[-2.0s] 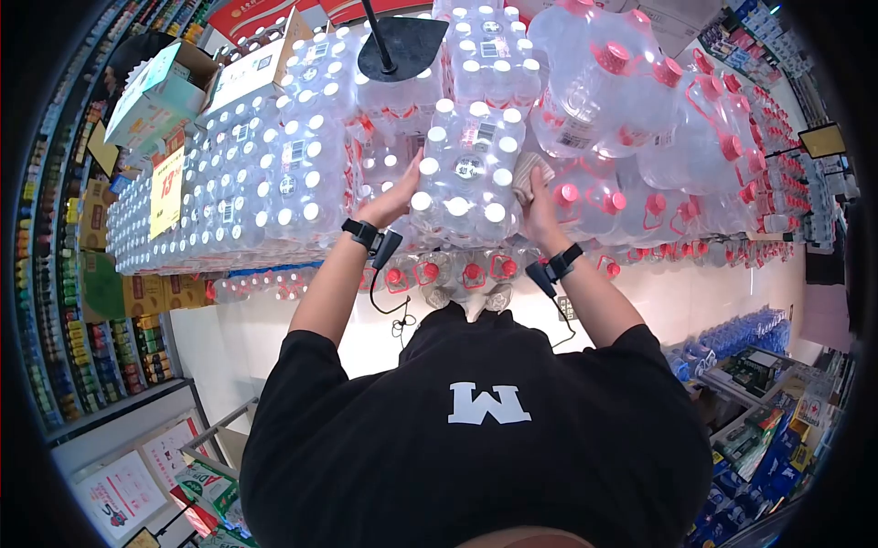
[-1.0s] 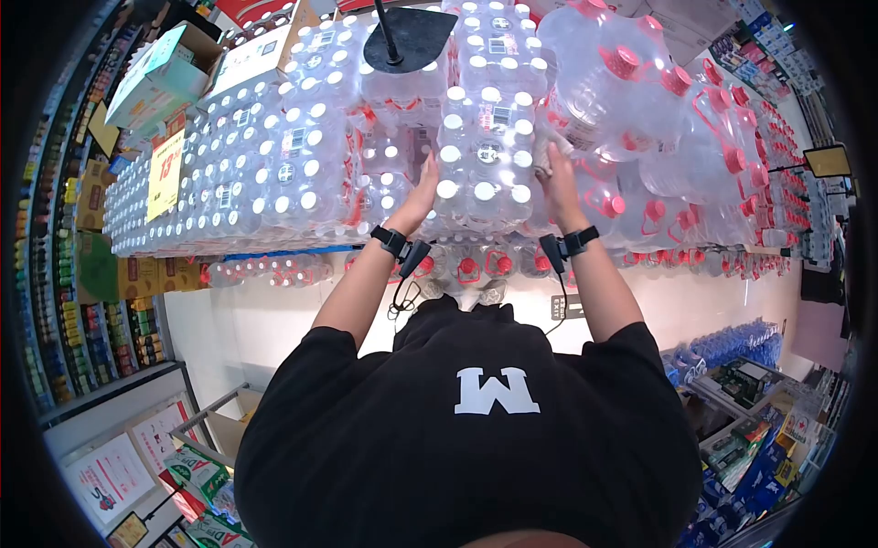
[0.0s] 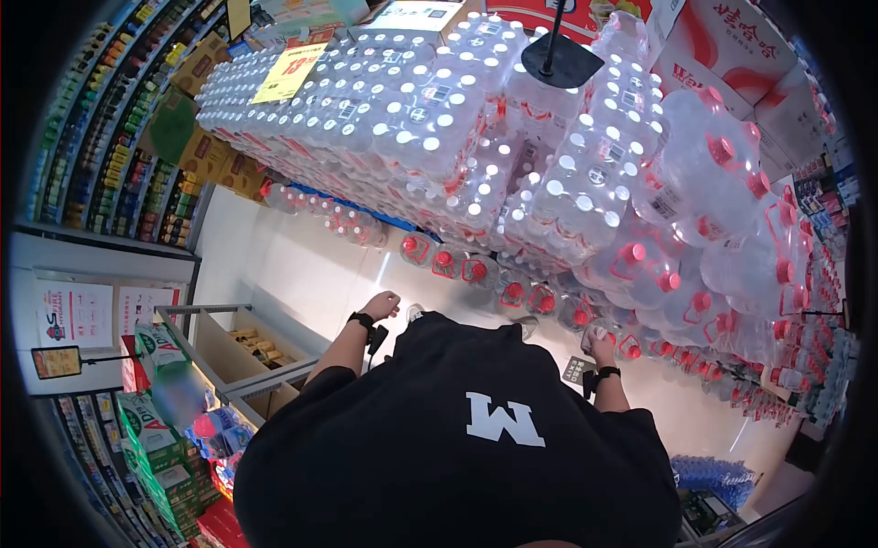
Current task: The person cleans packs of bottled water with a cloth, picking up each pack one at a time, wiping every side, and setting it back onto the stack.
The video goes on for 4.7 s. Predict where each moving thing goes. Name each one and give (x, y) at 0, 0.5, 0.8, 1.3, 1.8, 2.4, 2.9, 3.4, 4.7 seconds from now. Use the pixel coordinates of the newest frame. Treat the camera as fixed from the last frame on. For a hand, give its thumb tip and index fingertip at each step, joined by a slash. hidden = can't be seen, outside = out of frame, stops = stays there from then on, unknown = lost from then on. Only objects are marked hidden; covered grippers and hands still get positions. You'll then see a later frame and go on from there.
gray wiping cloth: (595, 338) (521, 375) (494, 366) (494, 343) (503, 336) (504, 293) (453, 133) (466, 77) (455, 70)
left hand: (398, 299)/(397, 302) (331, 340)/(332, 348) (325, 350)/(325, 356) (335, 315)/(338, 321) (337, 297)/(339, 303) (337, 274)/(342, 279) (358, 185)/(365, 190) (386, 160)/(397, 165) (386, 170)/(400, 171)
right hand: (588, 333)/(592, 330) (514, 370)/(524, 368) (487, 362)/(496, 361) (487, 338)/(494, 335) (496, 329)/(504, 328) (495, 291)/(505, 291) (445, 140)/(451, 131) (459, 65)/(462, 65) (450, 59)/(445, 71)

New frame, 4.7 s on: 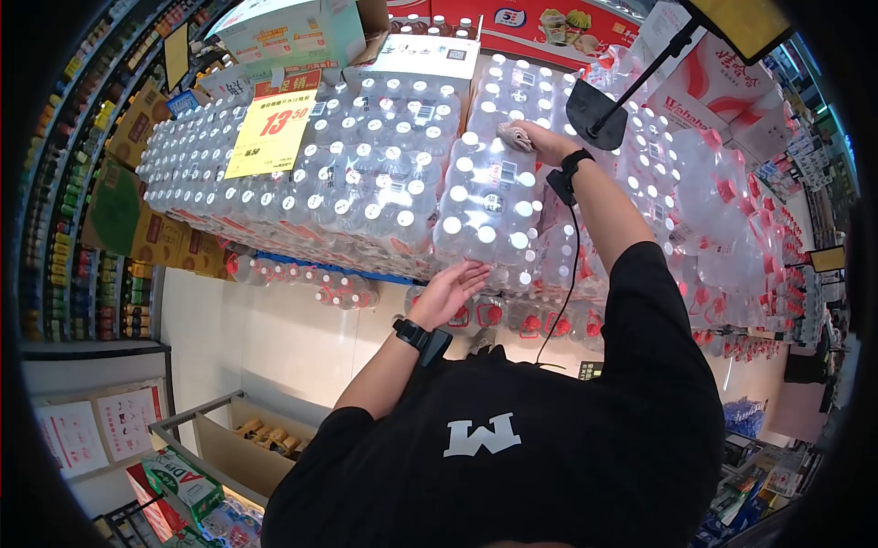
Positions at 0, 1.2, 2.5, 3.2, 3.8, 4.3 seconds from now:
shrink-wrapped pack of white-capped water bottles: (491, 203) (480, 202) (504, 209) (514, 212) stops
gray wiping cloth: (514, 136) (514, 135) (538, 189) (506, 197) (546, 223) (517, 237)
left hand: (466, 265)/(479, 264) (475, 268)/(475, 266) (457, 216)/(449, 204) (481, 238)/(450, 201) (474, 254)/(449, 204) (473, 253)/(452, 205)
right hand: (509, 123)/(500, 136) (516, 119)/(505, 137) (540, 190)/(542, 172) (514, 204)/(506, 177) (546, 237)/(537, 214) (528, 257)/(511, 236)

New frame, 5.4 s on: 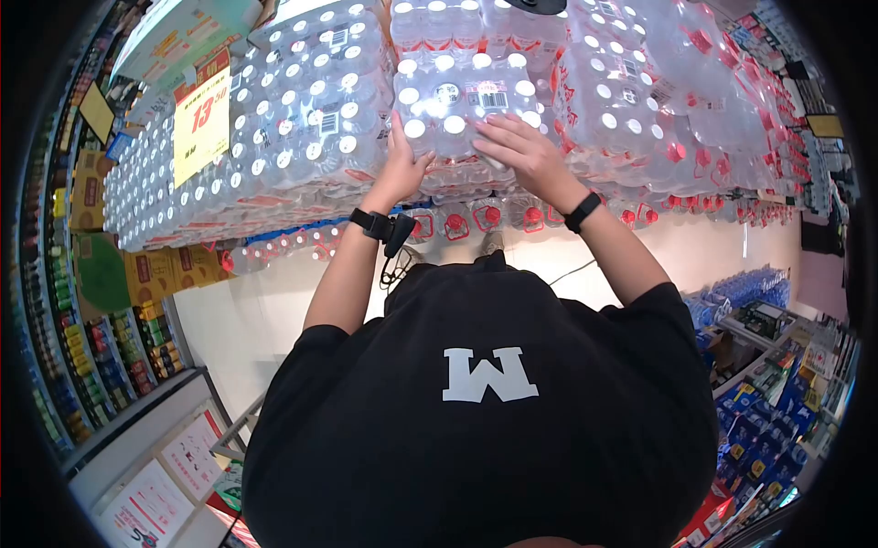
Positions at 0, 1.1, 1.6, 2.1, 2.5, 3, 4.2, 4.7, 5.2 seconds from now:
shrink-wrapped pack of white-capped water bottles: (469, 110) (463, 108) (466, 112) (470, 102) (488, 150) (474, 129) stops
gray wiping cloth: (492, 151) (463, 182) (544, 160) (555, 118) (558, 105) (534, 83) (454, 144) (434, 176) (557, 111)
left hand: (431, 154)/(389, 112) (426, 149)/(386, 117) (432, 166)/(406, 139) (434, 158)/(408, 132) (436, 140)/(417, 140) (425, 122)/(421, 127) (422, 142)/(405, 128) (422, 141)/(403, 126) (415, 156)/(408, 164)
right hand: (504, 153)/(480, 139) (474, 198)/(460, 194) (554, 149)/(538, 129) (561, 104)/(550, 103) (566, 88)/(548, 84) (537, 70)/(525, 71) (477, 147)/(448, 132) (463, 171)/(433, 158) (561, 110)/(553, 101)

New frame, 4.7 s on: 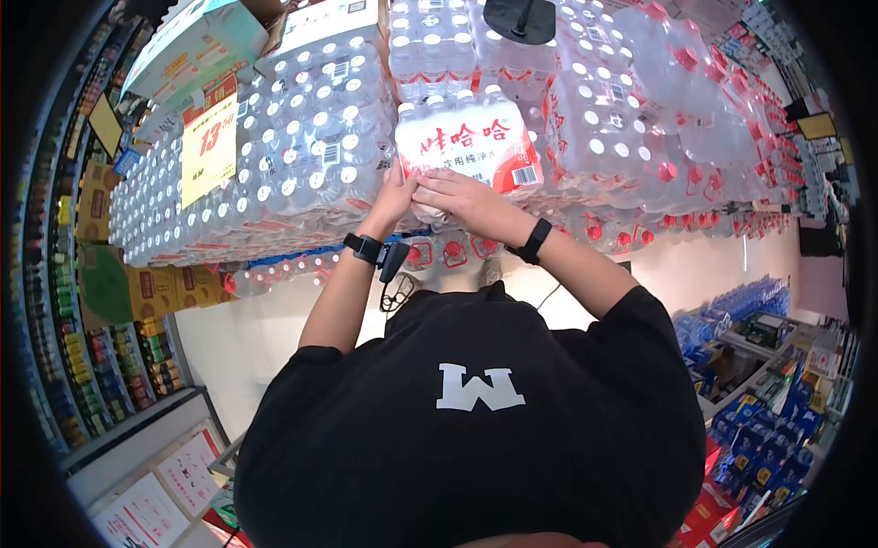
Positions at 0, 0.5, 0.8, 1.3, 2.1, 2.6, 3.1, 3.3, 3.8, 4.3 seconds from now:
shrink-wrapped pack of white-capped water bottles: (468, 148) (467, 154) (469, 154) (474, 161) (464, 138) stops
gray wiping cloth: (428, 205) (547, 139) (544, 145) (551, 130) (542, 111) (523, 66) (423, 97) (502, 94) (482, 147) (547, 156)
left hand: (418, 171)/(401, 157) (411, 186)/(406, 194) (409, 184)/(410, 195) (393, 151)/(408, 164) (382, 132)/(398, 129) (378, 153)/(387, 139) (385, 151)/(390, 139) (384, 150)/(388, 139) (384, 158)/(401, 153) (383, 166)/(396, 161)
right hand: (456, 201)/(428, 188) (550, 138)/(542, 130) (554, 140)/(541, 136) (564, 111)/(544, 112) (553, 92)/(532, 92) (521, 83)/(520, 70) (433, 100)/(425, 94) (507, 96)/(496, 84) (501, 159)/(481, 140) (558, 148)/(543, 137)

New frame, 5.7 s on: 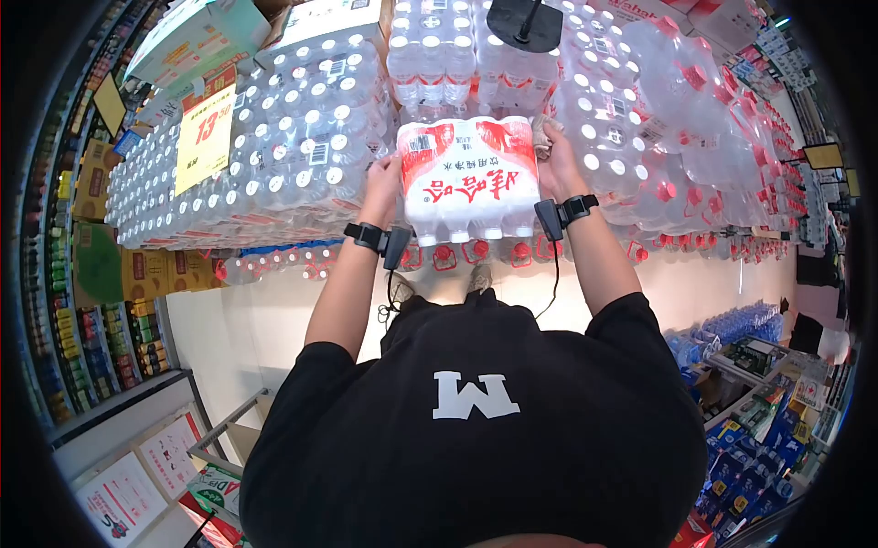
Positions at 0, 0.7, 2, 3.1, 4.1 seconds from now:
gray wiping cloth: (543, 134) (450, 113) (426, 231) (551, 186) (529, 121)
left hand: (400, 150)/(407, 156) (406, 170)/(405, 172) (406, 166)/(405, 174) (414, 217)/(409, 200) (391, 162)/(397, 176)
right hand: (543, 123)/(534, 120) (457, 122)/(447, 104) (449, 235)/(426, 221) (553, 175)/(544, 174) (530, 107)/(524, 118)

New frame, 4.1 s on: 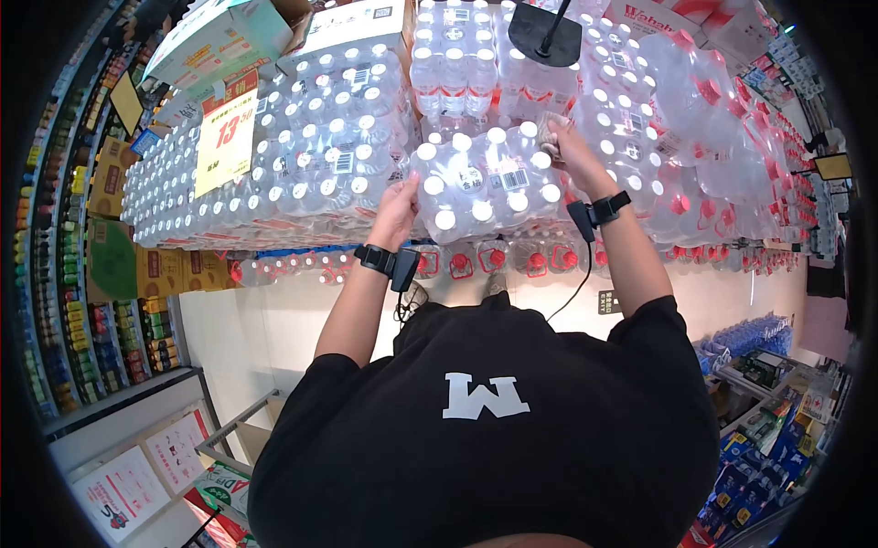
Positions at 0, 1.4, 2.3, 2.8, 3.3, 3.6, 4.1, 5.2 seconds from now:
shrink-wrapped pack of white-capped water bottles: (487, 181) (493, 179) (471, 160) (460, 156) (483, 154) stops
gray wiping cloth: (550, 136) (568, 161) (500, 83) (450, 75) (530, 108) (543, 262) hidden (481, 378)
left hand: (415, 173)/(420, 187) (415, 173)/(428, 185) (423, 207)/(436, 220) (462, 207)/(467, 219) (422, 228)/(430, 237) (361, 299)/(365, 304) (289, 310)/(292, 309) (340, 425)/(344, 425)
right hand: (551, 122)/(546, 133) (567, 171)/(563, 153) (496, 74)/(495, 84) (441, 69)/(442, 79) (525, 103)/(520, 95) (550, 270)/(546, 253) (551, 378)/(558, 374) (472, 374)/(478, 376)

